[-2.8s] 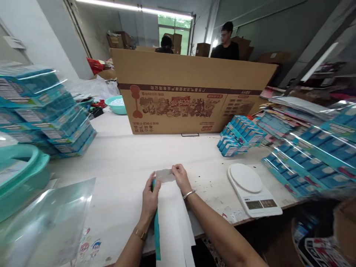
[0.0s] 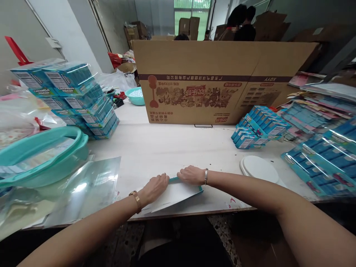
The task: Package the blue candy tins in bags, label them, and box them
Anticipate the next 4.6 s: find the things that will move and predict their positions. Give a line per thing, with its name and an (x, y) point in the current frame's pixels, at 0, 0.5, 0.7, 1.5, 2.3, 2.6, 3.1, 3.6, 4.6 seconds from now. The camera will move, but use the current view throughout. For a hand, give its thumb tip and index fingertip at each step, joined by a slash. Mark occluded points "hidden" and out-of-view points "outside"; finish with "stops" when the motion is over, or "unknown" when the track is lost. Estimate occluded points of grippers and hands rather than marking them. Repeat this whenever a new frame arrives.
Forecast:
white and teal folding carton tray: (175, 194) (180, 187) (181, 188) (178, 196) (176, 204) (177, 210) (173, 211) (170, 213) (169, 194)
left hand: (160, 182)/(165, 185) (157, 165)/(151, 157) (160, 169)/(151, 165) (163, 166)/(167, 164) (165, 162)/(171, 165) (167, 169)/(166, 161) (162, 160)/(171, 160) (158, 158)/(172, 159) (155, 192)/(163, 178)
right hand: (183, 177)/(181, 178) (191, 187)/(186, 178) (181, 184)/(185, 172) (178, 162)/(177, 162) (177, 162)/(174, 169) (171, 177)/(170, 175) (176, 180)/(177, 180) (175, 176)/(177, 180) (185, 178)/(185, 175)

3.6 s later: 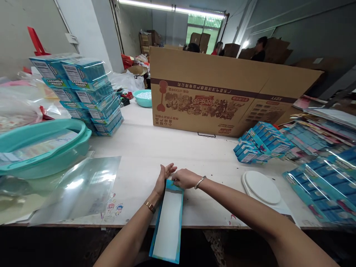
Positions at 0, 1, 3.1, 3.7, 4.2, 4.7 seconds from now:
white and teal folding carton tray: (168, 222) (169, 201) hidden hidden hidden hidden
white and teal folding carton tray: hidden hidden (10, 215) (8, 211) (10, 203) (14, 202)
left hand: (161, 162)/(174, 165) (154, 197)/(163, 183) outside outside unknown
right hand: (176, 183)/(178, 188) (185, 186)/(186, 183) unknown

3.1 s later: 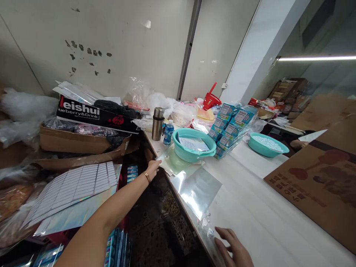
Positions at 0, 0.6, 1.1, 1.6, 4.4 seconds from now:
white and teal folding carton tray: (166, 166) (169, 165) (171, 162) (172, 162) outside
left hand: (161, 157)/(159, 158) (168, 152)/(169, 154) unknown

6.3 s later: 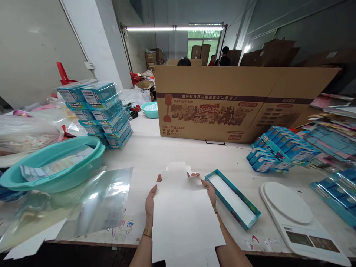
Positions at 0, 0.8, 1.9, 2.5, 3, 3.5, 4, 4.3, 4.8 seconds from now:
white and teal folding carton tray: (184, 219) (183, 227) (185, 235) (167, 216) (166, 215) (179, 220) (177, 218) (184, 222) (181, 222)
left hand: (158, 185)/(164, 174) (170, 177)/(176, 177) (173, 186)/(172, 171) (173, 202)/(179, 189) (151, 202)/(158, 204) (169, 190)/(174, 190) (158, 195)/(159, 184) (160, 191)/(163, 190) (166, 184)/(169, 184)
right hand: (200, 177)/(190, 177) (186, 177)/(183, 180) unknown

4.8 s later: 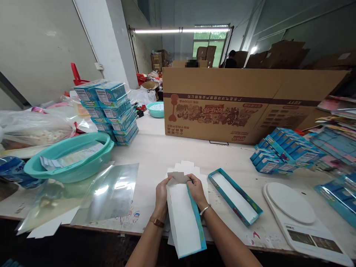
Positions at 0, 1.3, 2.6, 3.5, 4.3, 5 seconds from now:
white and teal folding carton tray: (185, 215) (185, 225) (182, 229) (191, 224) (190, 223) (175, 221)
left hand: (171, 179)/(174, 179) (177, 177)/(177, 173) (175, 171)/(180, 174) (173, 172)/(178, 170) (174, 171)/(179, 170) (176, 172)/(179, 173)
right hand: (188, 184)/(184, 181) (180, 187)/(181, 186) (184, 193)/(178, 190) (182, 186)/(181, 187) (183, 188)/(181, 187) (182, 190)/(179, 188)

